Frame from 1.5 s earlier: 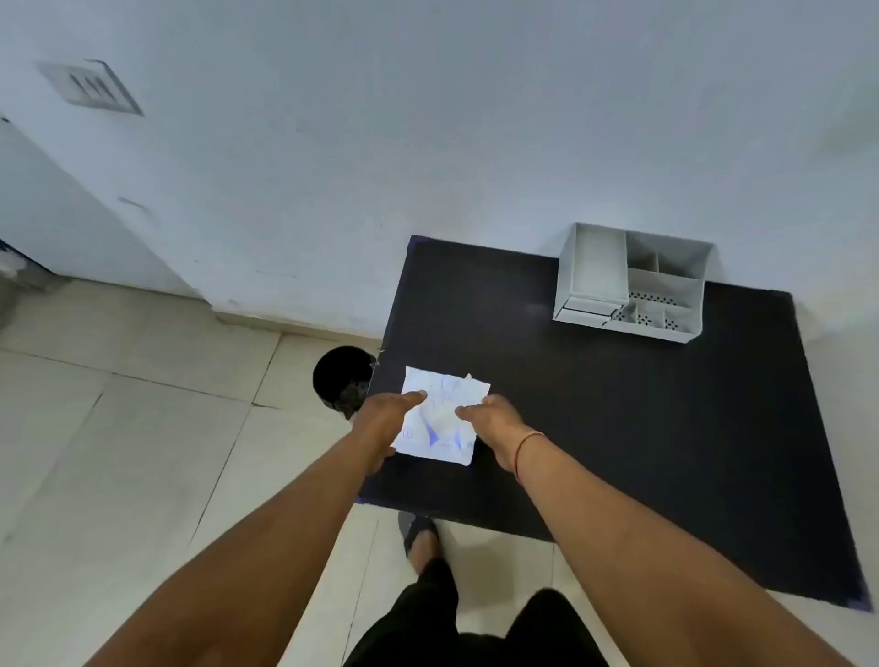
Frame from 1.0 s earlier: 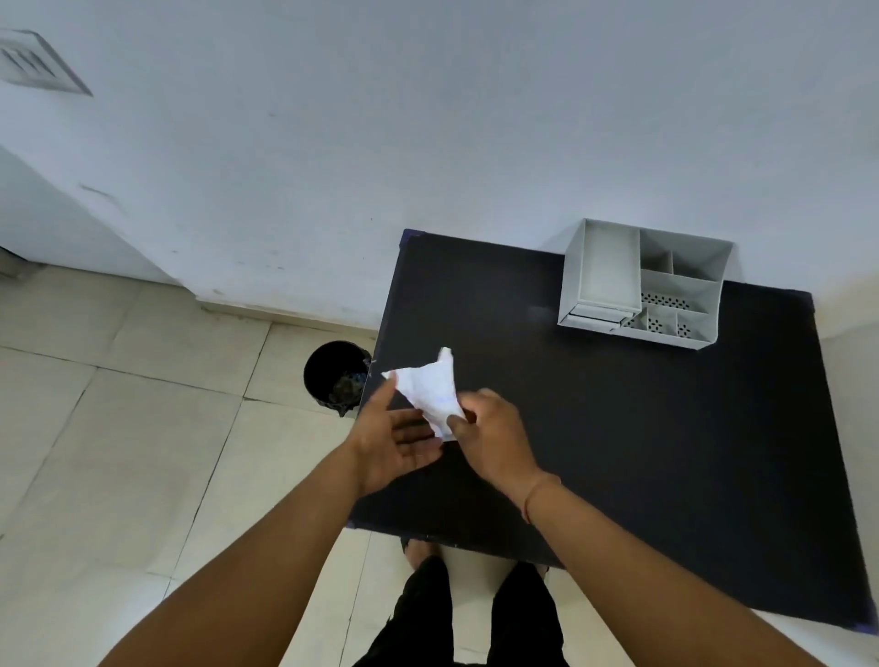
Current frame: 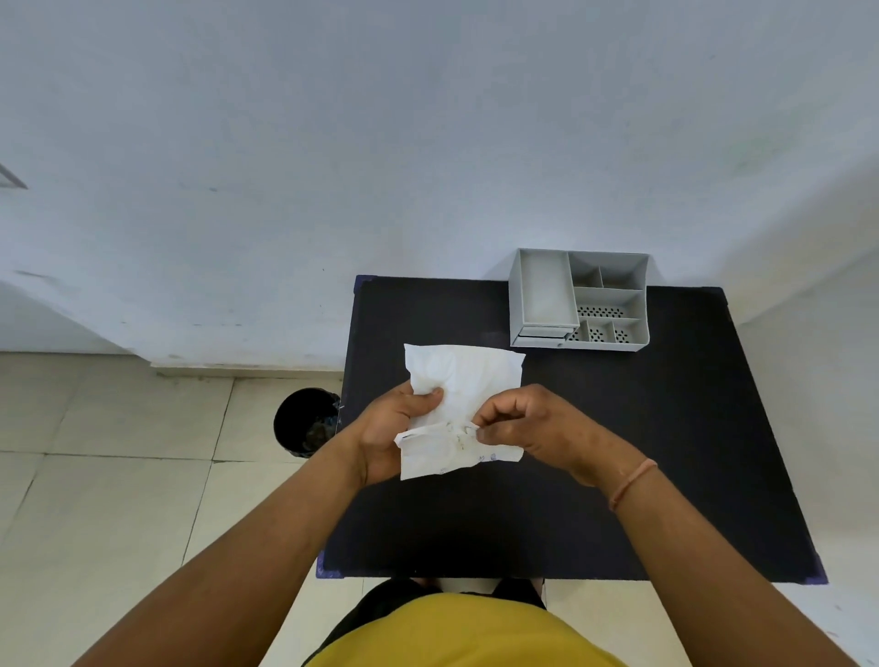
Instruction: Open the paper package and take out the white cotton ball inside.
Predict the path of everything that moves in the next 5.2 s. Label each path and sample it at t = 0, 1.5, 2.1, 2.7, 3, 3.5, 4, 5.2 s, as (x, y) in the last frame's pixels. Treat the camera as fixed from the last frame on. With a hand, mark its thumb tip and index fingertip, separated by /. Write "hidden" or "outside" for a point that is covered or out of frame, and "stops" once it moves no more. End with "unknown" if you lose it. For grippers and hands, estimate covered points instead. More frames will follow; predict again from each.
white paper package with blue print: (460, 408) (451, 420) (507, 435) (501, 444) (496, 505) (495, 475) (471, 504) (467, 503)
left hand: (441, 394)/(454, 380) (454, 430)/(452, 401) (530, 439)/(530, 434) (476, 415)/(491, 423) (501, 440)/(510, 467) (451, 405)/(436, 393) (433, 502)/(444, 481) (398, 449)/(422, 469)
right hand: (478, 431)/(473, 431) (483, 454)/(490, 417) (498, 456)/(511, 407) (550, 463)/(555, 429) (509, 469)/(488, 470) (513, 497)/(506, 478) (510, 517)/(499, 500) (531, 486)/(513, 476)

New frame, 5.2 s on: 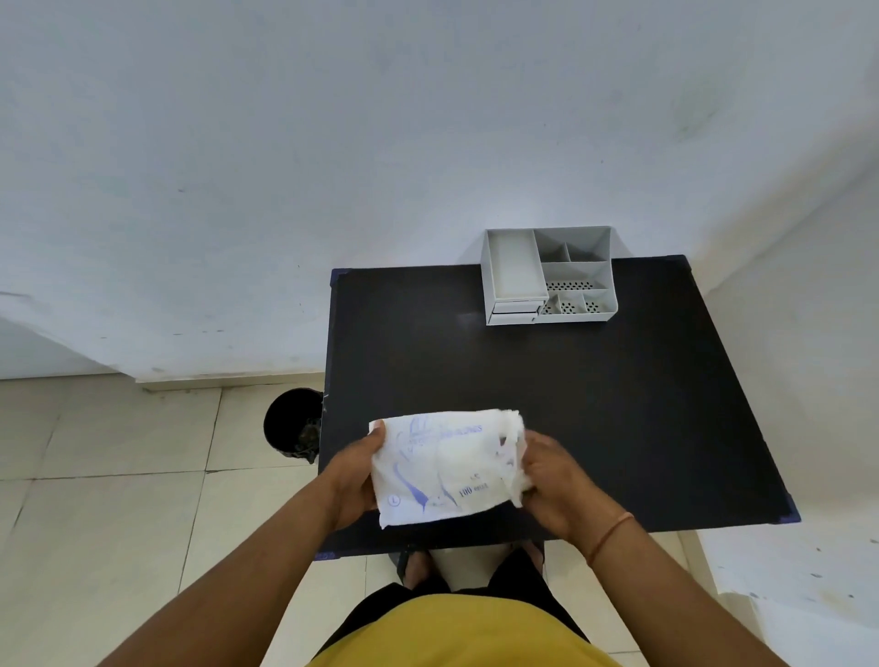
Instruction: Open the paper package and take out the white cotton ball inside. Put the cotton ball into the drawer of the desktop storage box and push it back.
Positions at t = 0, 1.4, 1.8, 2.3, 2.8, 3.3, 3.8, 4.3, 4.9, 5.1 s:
white cotton wad: hidden (565, 391) (587, 380) (613, 371) (619, 386) (627, 377) (627, 383) (628, 373) (661, 351) (652, 360)
left hand: (380, 424)/(405, 442) (551, 379)/(552, 366) (575, 373)/(562, 365) (585, 349)/(589, 364) (606, 380)/(593, 356) (611, 333)/(594, 333) (593, 345)/(590, 330) (605, 378)/(604, 339) (650, 335)/(638, 326) (625, 359)/(626, 336)
right hand: (506, 442)/(489, 436) (606, 387)/(580, 376) (612, 398)/(595, 361) (633, 382)/(599, 365) (642, 382)/(613, 346) (652, 367)/(638, 361) (657, 377)/(629, 360) (668, 324)/(629, 331) (681, 374)/(665, 340) (683, 370)/(660, 334)

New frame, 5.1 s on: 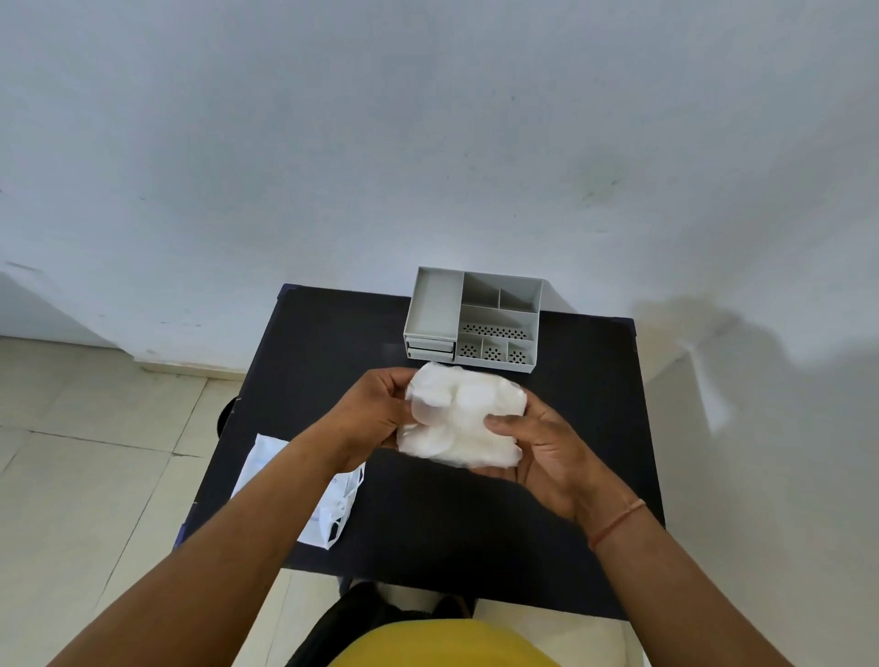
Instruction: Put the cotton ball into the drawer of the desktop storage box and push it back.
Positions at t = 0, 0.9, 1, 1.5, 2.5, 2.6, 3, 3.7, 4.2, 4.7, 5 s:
white cotton wad: (461, 415) (404, 401) (405, 396) (387, 397) (430, 396) (445, 400) (461, 403) (466, 384) (456, 376) (429, 370) (428, 370)
small grey plastic drawer: (430, 352) (430, 352) (430, 352) (430, 352) (430, 352) (430, 352) (434, 349) (428, 350) (426, 370) stops
left hand: (437, 409)/(448, 387) (396, 365)/(408, 384) (392, 379)/(404, 381) (375, 393)/(392, 380) (413, 332)/(415, 353) (412, 336)/(414, 341) (413, 347)/(413, 345) (407, 354)/(411, 354) (401, 380)/(395, 388) (416, 369)/(415, 371) (415, 362)/(409, 369)
right hand: (481, 430)/(476, 391) (421, 416)/(430, 386) (417, 413)/(431, 382) (412, 378)/(414, 363) (436, 415)/(445, 402) (446, 416)/(460, 406) (461, 420)/(478, 411) (462, 396)/(475, 388) (452, 386)/(467, 382) (437, 383)/(440, 373) (439, 379)/(443, 371)

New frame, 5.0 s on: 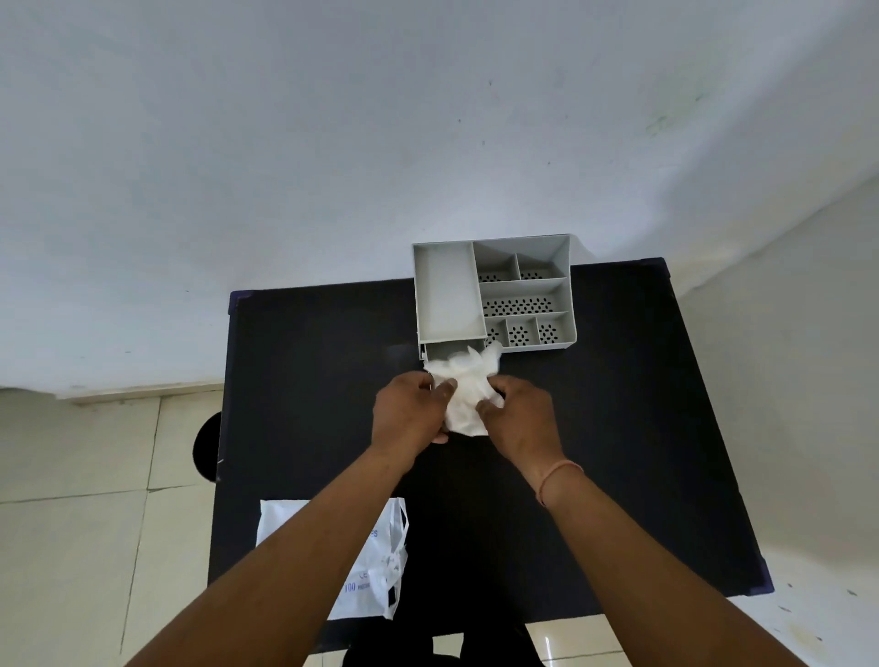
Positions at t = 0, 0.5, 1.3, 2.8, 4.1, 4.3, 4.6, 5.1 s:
white cotton wad: (466, 389) (460, 375) (466, 377) (446, 371) (454, 382) (455, 377) (459, 368) (456, 357)
small grey plastic drawer: (448, 381) (448, 381) (448, 381) (451, 383) (455, 387) (458, 382) (458, 374) (454, 362)
left hand: (449, 384)/(442, 392) (450, 390)/(444, 368) (450, 396)/(440, 368) (449, 438)/(447, 426) (444, 431)/(443, 424) (446, 421)/(442, 419) (443, 404)/(449, 382) (429, 367)/(420, 367)
right hand: (484, 399)/(483, 384) (475, 394)/(480, 370) (472, 399)/(479, 359) (455, 410)/(435, 360) (479, 442)/(477, 377) (478, 436)/(479, 365) (488, 399)/(482, 358) (477, 376)/(484, 367)

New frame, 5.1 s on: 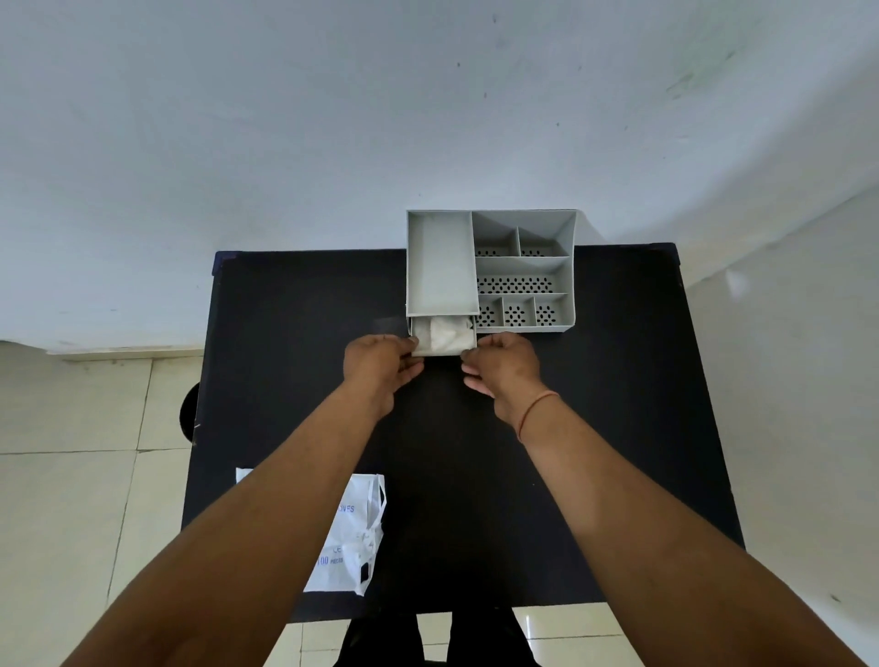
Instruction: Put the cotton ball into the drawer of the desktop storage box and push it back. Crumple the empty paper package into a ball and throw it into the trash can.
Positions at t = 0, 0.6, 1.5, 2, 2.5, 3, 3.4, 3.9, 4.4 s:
white paper package with blue print: (321, 531) (321, 531) (259, 549) (215, 580) outside outside outside outside outside
left hand: (417, 342)/(407, 341) (406, 335)/(410, 321) (289, 510)/(272, 498) (313, 517)/(297, 471) (216, 527)/(228, 501) (108, 595)/(73, 544) outside outside (27, 409)/(42, 385)
right hand: (466, 354)/(474, 346) (470, 331)/(465, 321) (341, 505)/(347, 471) (287, 486)/(262, 505) (312, 492)/(294, 479) (101, 554)/(91, 536) outside outside (83, 402)/(81, 398)

